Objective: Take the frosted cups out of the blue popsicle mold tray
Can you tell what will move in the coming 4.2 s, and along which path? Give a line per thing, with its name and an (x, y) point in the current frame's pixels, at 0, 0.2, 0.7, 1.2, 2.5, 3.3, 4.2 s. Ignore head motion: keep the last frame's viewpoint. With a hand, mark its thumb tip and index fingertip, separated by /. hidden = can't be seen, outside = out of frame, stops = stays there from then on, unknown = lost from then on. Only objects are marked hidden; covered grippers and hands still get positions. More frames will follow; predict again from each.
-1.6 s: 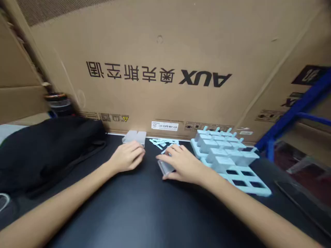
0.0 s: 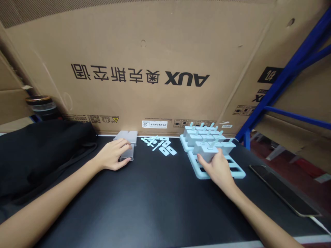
frosted plastic cup: (208, 154) (214, 153) (178, 136) (175, 145) (112, 153) stops
frosted plastic cup: (227, 148) (227, 148) (227, 148) (227, 148) (227, 150) (233, 147) (185, 134)
blue popsicle stick lid: (210, 148) (216, 146) (175, 134) hidden hidden hidden hidden
blue popsicle stick lid: (228, 143) (228, 143) (228, 143) (228, 143) (228, 144) (237, 141) (179, 137)
left hand: (129, 158)/(130, 151) (129, 160)/(132, 153) (130, 161)/(131, 157) (131, 161)/(133, 156) (106, 165)/(108, 161) (108, 164)/(110, 160) (109, 163)/(112, 157)
right hand: (198, 154)/(211, 155) (201, 153)/(214, 155) (174, 139)/(180, 134) (169, 151)/(177, 144) (218, 154)/(228, 151) (223, 147)/(233, 148) (176, 139)/(187, 130)

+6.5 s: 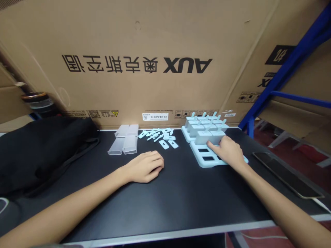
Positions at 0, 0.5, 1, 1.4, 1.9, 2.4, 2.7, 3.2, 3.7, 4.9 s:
frosted plastic cup: (217, 138) (223, 123) (183, 129) (177, 137) (150, 168) (110, 146) (114, 144) (117, 144) stops
frosted plastic cup: (203, 138) (203, 138) (203, 138) (203, 138) (203, 138) (203, 138) (203, 138) (202, 139) (201, 134) (163, 137)
blue popsicle stick lid: (218, 132) (222, 113) (175, 129) hidden hidden hidden hidden hidden hidden hidden
blue popsicle stick lid: (204, 133) (204, 133) (204, 133) (204, 133) (204, 133) (204, 133) (204, 133) (203, 134) (199, 127) hidden
left hand: (160, 169)/(162, 170) (159, 169)/(161, 170) (158, 169)/(160, 170) (161, 164)/(162, 148) (141, 181)/(145, 169) (96, 156)/(105, 148) (103, 152)/(110, 149) (107, 154)/(114, 146) (110, 156)/(110, 146) (123, 153)/(127, 144)
right hand: (208, 141)/(220, 143) (213, 128)/(220, 121) (175, 131)/(185, 125) (178, 144)/(178, 137) (155, 163)/(152, 161) (171, 150)/(168, 142) (201, 142)/(208, 137) (194, 141)/(204, 144) (193, 137)/(201, 134) (166, 140)/(162, 135)

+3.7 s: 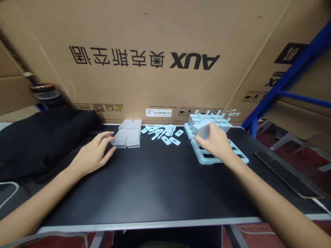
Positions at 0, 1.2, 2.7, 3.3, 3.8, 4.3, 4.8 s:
frosted plastic cup: (204, 131) (166, 132) (134, 136) stops
left hand: (114, 148)/(114, 139) (127, 146)/(130, 137) (118, 130)/(118, 124) (120, 134)/(118, 125) (118, 130)/(121, 126) (120, 131)/(121, 125) (122, 145)/(123, 138)
right hand: (197, 134)/(204, 130) (169, 136)/(165, 130) (146, 139)/(143, 133) (141, 139)/(140, 132) (141, 132)/(140, 129) (138, 135)/(142, 130) (135, 144)/(141, 138)

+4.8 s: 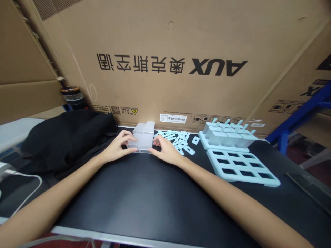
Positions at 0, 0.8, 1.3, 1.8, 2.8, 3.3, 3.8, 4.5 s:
frosted plastic cup: (245, 141) (245, 141) (245, 141) (247, 141) (250, 140) (266, 135) (196, 141) (180, 158)
blue popsicle stick lid: (249, 136) (249, 136) (249, 136) (250, 135) (252, 135) (269, 129) hidden hidden
left hand: (136, 150)/(137, 142) (134, 145)/(134, 137) (133, 143)/(133, 143) (131, 141)/(130, 143) (130, 139)/(129, 143) (130, 139)/(128, 143) (130, 139)/(129, 143) (144, 155)/(147, 149)
right hand: (149, 150)/(154, 144) (172, 140)/(175, 139) (220, 140)/(231, 132) unknown

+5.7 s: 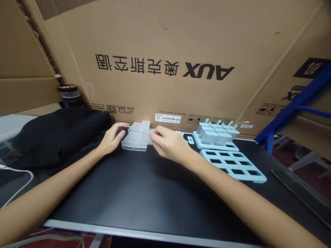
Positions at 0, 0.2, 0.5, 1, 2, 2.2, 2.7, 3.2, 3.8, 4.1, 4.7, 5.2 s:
frosted plastic cup: (153, 132) (133, 124) (132, 127) (134, 125) stops
frosted plastic cup: (222, 139) (222, 139) (222, 139) (222, 139) (222, 139) (223, 139) (230, 133) (187, 134) (167, 135) (142, 134) (140, 137) (142, 137)
blue popsicle stick lid: (224, 134) (224, 134) (224, 134) (224, 134) (223, 134) (224, 134) (231, 129) hidden hidden hidden hidden hidden
left hand: (125, 132)/(128, 127) (121, 122)/(124, 120) (128, 126)/(129, 123) (130, 129)/(129, 125) (128, 128)/(130, 128) (128, 128)/(131, 129) (128, 128)/(131, 128) (129, 128)/(131, 128) (128, 137)/(126, 131) (134, 146)/(136, 137) (134, 147)/(135, 138) (131, 145)/(132, 133)
right hand: (155, 139)/(154, 143) (139, 119)/(137, 121) (133, 124)/(135, 124) (220, 130)/(225, 122) (215, 140)/(227, 139) (215, 140)/(227, 139) (221, 134)/(230, 128) (181, 138)/(188, 133) (166, 139)/(169, 133) (153, 135)/(151, 133) (157, 134)/(150, 126) (201, 135)/(214, 132)

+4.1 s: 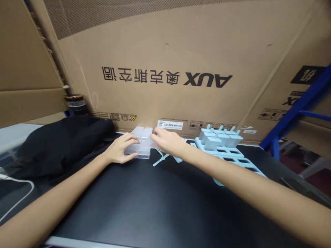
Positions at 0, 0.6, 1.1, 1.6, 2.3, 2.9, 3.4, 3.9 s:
frosted plastic cup: (212, 143) (212, 143) (212, 142) (213, 142) (192, 140) (186, 139) (179, 140) (184, 132)
blue popsicle stick lid: (214, 138) (214, 138) (213, 138) (214, 137) (186, 139) hidden hidden hidden
left hand: (137, 153)/(140, 144) (138, 154)/(138, 145) (135, 152)/(136, 140) (154, 175)/(156, 175) (174, 176)/(175, 174) (169, 168)/(170, 167) (170, 174)/(169, 174) (167, 158)/(168, 150)
right hand: (156, 142)/(155, 140) (161, 141)/(154, 133) (204, 141)/(218, 137) (206, 142)/(217, 141) (187, 143)/(193, 137) (187, 145)/(187, 139) (185, 146)/(176, 141) (179, 140)/(177, 135)

